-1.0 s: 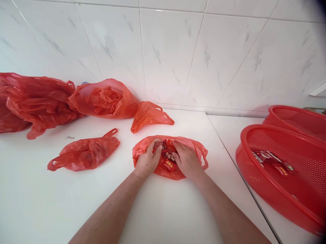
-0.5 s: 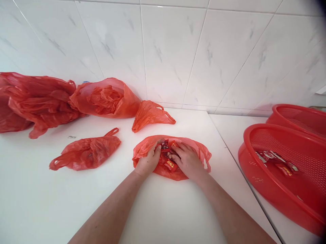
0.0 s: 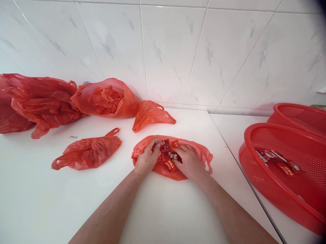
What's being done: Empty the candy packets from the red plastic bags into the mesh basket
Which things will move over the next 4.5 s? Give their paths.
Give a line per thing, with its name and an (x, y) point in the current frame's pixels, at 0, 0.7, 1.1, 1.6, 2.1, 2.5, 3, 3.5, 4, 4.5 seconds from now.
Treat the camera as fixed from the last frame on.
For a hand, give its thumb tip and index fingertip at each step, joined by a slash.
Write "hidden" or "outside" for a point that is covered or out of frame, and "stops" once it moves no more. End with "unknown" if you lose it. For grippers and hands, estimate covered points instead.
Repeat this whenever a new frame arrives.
left hand: (159, 144)/(161, 144) (170, 153)/(170, 154) (171, 153)/(173, 153) (169, 150)/(170, 150) (169, 151)/(171, 150) (170, 152)/(172, 151) (172, 155)/(173, 146) (176, 157)/(174, 159) (177, 158)/(175, 161) (172, 159)/(174, 160)
right hand: (176, 158)/(171, 152) (180, 154)/(176, 153) (177, 154)/(174, 152) (178, 154)/(179, 159) (178, 153)/(177, 154) (178, 154)/(179, 159) (178, 154)/(178, 157) (179, 154)/(178, 151) (180, 153)/(179, 158) (177, 157)/(176, 156)

